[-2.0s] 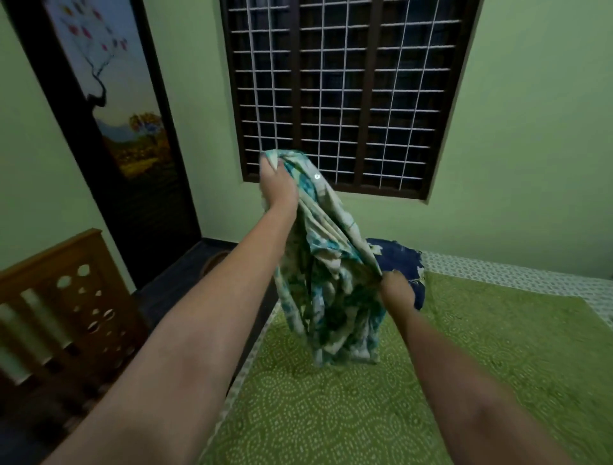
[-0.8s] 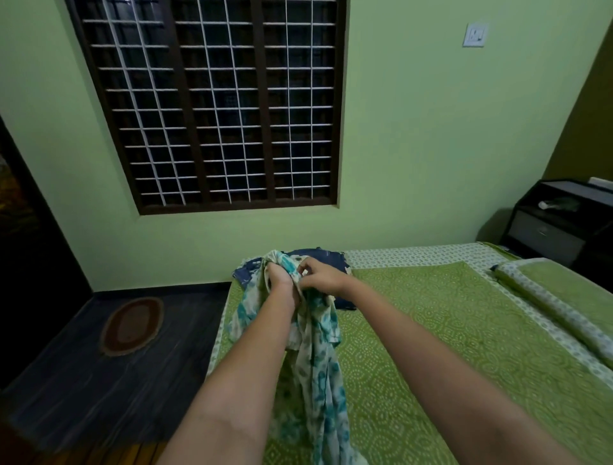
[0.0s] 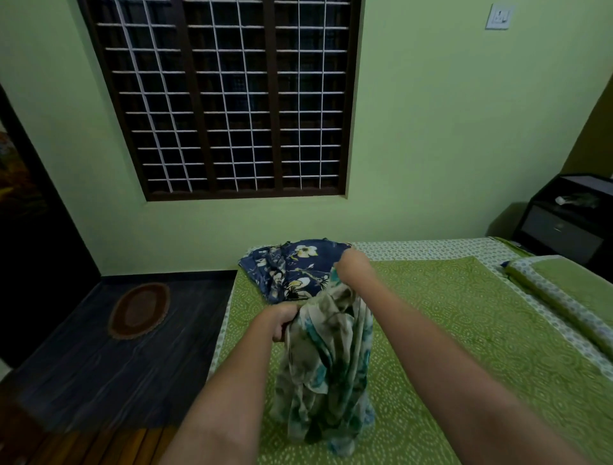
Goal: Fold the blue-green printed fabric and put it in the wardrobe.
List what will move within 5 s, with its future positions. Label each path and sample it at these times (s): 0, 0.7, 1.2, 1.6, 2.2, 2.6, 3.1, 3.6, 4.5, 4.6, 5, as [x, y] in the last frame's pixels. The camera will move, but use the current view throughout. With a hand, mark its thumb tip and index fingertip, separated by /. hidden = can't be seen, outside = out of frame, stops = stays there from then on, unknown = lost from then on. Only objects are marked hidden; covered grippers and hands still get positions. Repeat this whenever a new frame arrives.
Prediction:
blue-green floral printed garment: [326, 360] [326, 274] [335, 269] [329, 282] [318, 343] [324, 315] [325, 271] [360, 259] [314, 272] [301, 269] [267, 293]
left hand: [312, 306]/[316, 329] [227, 166]/[230, 171] [206, 149]/[217, 164] [211, 177]/[213, 196] [230, 269]/[229, 270] [223, 219]/[211, 218] [199, 157]/[202, 168] [371, 103]/[372, 95] [315, 128]/[318, 122] [304, 132]/[309, 119] [245, 173]/[256, 172]
right hand: [344, 265]/[345, 274] [437, 176]/[434, 184] [436, 153]/[432, 166] [427, 174]/[425, 182] [399, 278]/[400, 276] [408, 210]/[422, 215] [459, 153]/[451, 164] [369, 88]/[368, 94] [334, 189]/[318, 176] [338, 197]/[315, 179] [313, 271]/[308, 245]

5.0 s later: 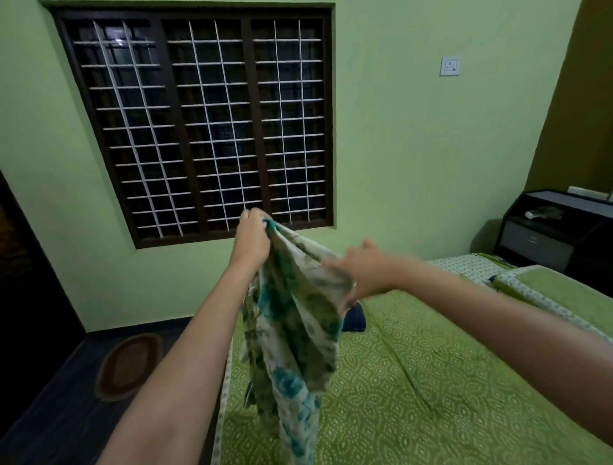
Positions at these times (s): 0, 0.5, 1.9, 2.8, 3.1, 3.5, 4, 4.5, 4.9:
blue-green floral printed garment: [292, 331] outside [336, 383] [329, 416] [334, 454] outside outside stops
left hand: [260, 220]/[269, 219] [275, 283]/[279, 285] [286, 281]/[283, 283] outside outside outside [296, 381]/[298, 382] [297, 404]/[290, 395] [296, 389]/[292, 382]
right hand: [335, 305]/[325, 281] [411, 309]/[431, 303] [363, 264]/[357, 264] outside outside outside [355, 386]/[362, 385] [342, 393]/[349, 384] [353, 384]/[355, 378]

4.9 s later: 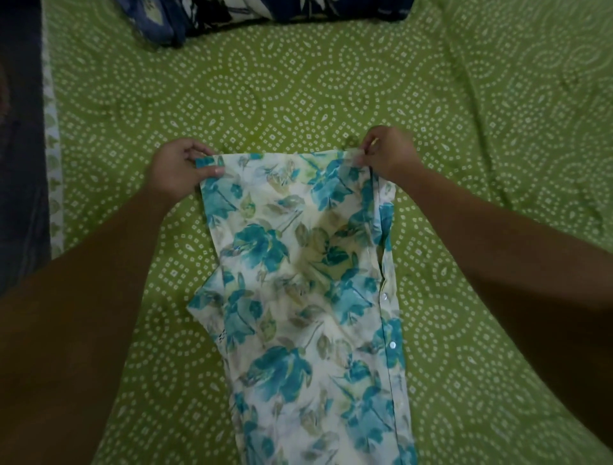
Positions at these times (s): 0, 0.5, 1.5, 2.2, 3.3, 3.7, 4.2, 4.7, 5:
blue-green floral printed garment: [308, 331] [311, 331] [317, 365] [301, 394] [266, 416] [269, 422] [304, 393] [314, 364] [315, 360]
left hand: [224, 172]/[213, 158] [305, 251]/[290, 216] [194, 333]/[202, 336] [80, 429]/[85, 418] [91, 458]/[51, 433] outside/[62, 434] [293, 464]/[270, 402] outside outside
right hand: [359, 161]/[366, 151] [312, 229]/[315, 195] [340, 398]/[350, 373] [234, 429]/[259, 395] [188, 400]/[222, 353] [71, 452]/[108, 405] [333, 446]/[333, 436] outside/[388, 459] outside/[369, 458]

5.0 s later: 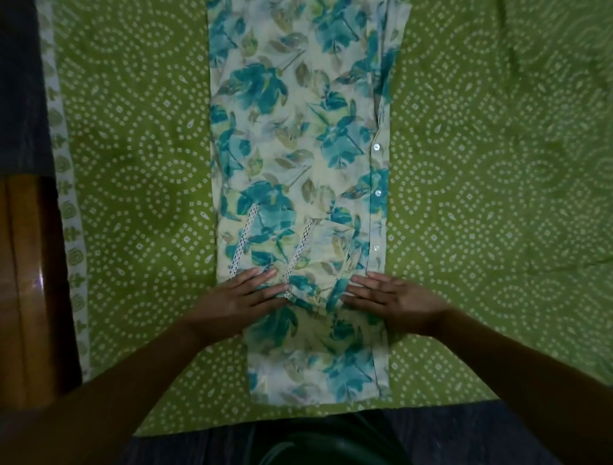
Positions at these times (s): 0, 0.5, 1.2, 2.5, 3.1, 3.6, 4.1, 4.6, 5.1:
blue-green floral printed garment: [302, 201] [301, 143] [299, 199] [303, 126] [304, 122] [309, 121] [417, 7] hidden hidden
left hand: [267, 313]/[287, 294] [244, 171]/[253, 190] [191, 278]/[240, 265] [237, 86]/[229, 96] [284, 64]/[248, 23] [258, 77]/[242, 108] unknown
right hand: [377, 307]/[345, 293] [355, 183]/[350, 202] [397, 288]/[369, 254] [356, 79]/[363, 83] [340, 48]/[370, 19] [408, 67]/[401, 106] outside unknown

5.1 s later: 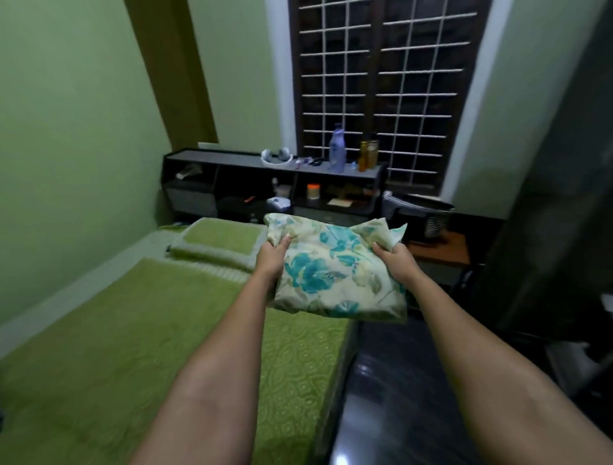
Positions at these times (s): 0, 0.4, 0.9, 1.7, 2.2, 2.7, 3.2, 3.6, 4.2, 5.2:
blue-green floral printed garment: [335, 268] [455, 224] [563, 210] outside outside outside stops
left hand: [292, 236]/[286, 244] [422, 185]/[422, 191] [542, 171]/[544, 180] outside outside outside outside outside outside [467, 180]/[464, 215]
right hand: [370, 245]/[370, 251] [498, 209]/[496, 216] outside outside outside outside outside outside outside [388, 183]/[365, 212]

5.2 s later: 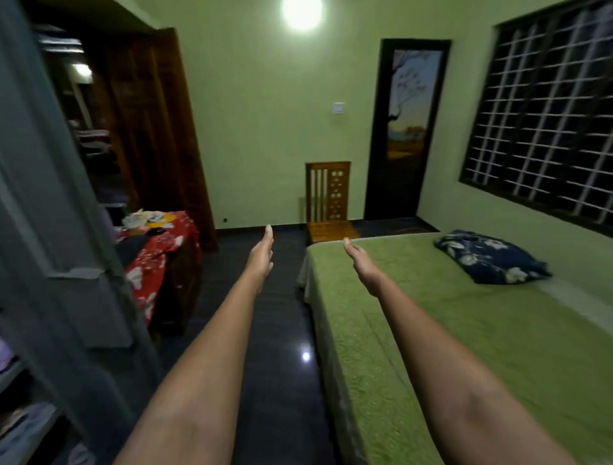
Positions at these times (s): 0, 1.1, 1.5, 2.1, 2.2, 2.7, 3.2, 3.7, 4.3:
left hand: [270, 227]/[270, 236] [195, 230]/[202, 233] outside unknown
right hand: [340, 237]/[348, 244] [283, 244]/[293, 254] [22, 338]/[36, 349] outside outside outside unknown

